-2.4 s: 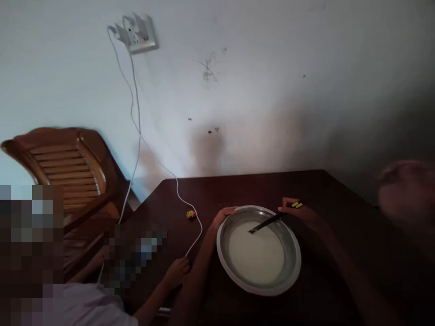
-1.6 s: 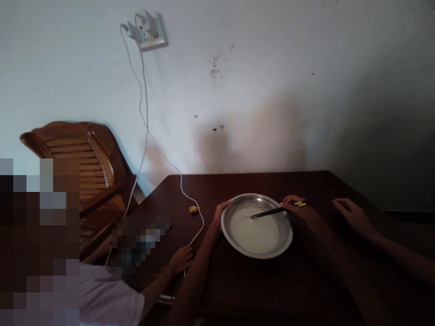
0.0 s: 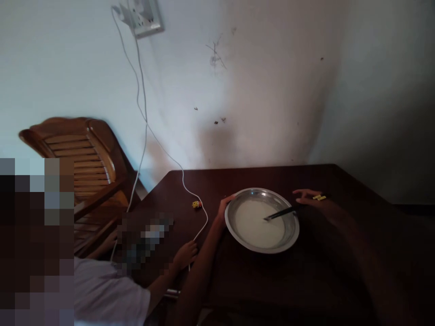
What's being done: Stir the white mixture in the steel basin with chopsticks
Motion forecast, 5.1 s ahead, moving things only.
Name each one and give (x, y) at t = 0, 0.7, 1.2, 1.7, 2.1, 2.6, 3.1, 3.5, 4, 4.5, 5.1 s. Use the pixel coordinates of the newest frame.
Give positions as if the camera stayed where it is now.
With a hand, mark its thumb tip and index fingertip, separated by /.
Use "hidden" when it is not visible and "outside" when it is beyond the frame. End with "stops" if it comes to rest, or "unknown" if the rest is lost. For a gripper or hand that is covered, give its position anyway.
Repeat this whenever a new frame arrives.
black chopsticks with yellow ends: (294, 208) (280, 208) (287, 206) (285, 204) (274, 211) (288, 212) (301, 204) (277, 207) (278, 218) (285, 215) (295, 210)
right hand: (290, 199)/(299, 206) (282, 202)/(286, 204) (287, 198)/(290, 202) (286, 196)/(290, 201) (277, 203)/(282, 208) (288, 198)/(289, 202) (297, 190)/(297, 195) (279, 198)/(282, 204) (280, 204)/(282, 209) (287, 198)/(283, 197) (298, 193)/(292, 194)

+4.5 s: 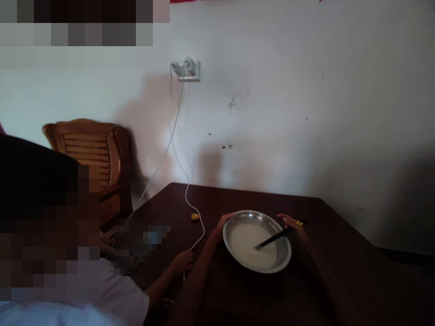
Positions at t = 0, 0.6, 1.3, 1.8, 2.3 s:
black chopsticks with yellow ends: (279, 235) (288, 231) (285, 228) (272, 230) (274, 237)
right hand: (282, 217)/(278, 218) (291, 214)/(286, 217) (292, 213)/(287, 216) (275, 219)/(276, 227) (276, 223)/(281, 232)

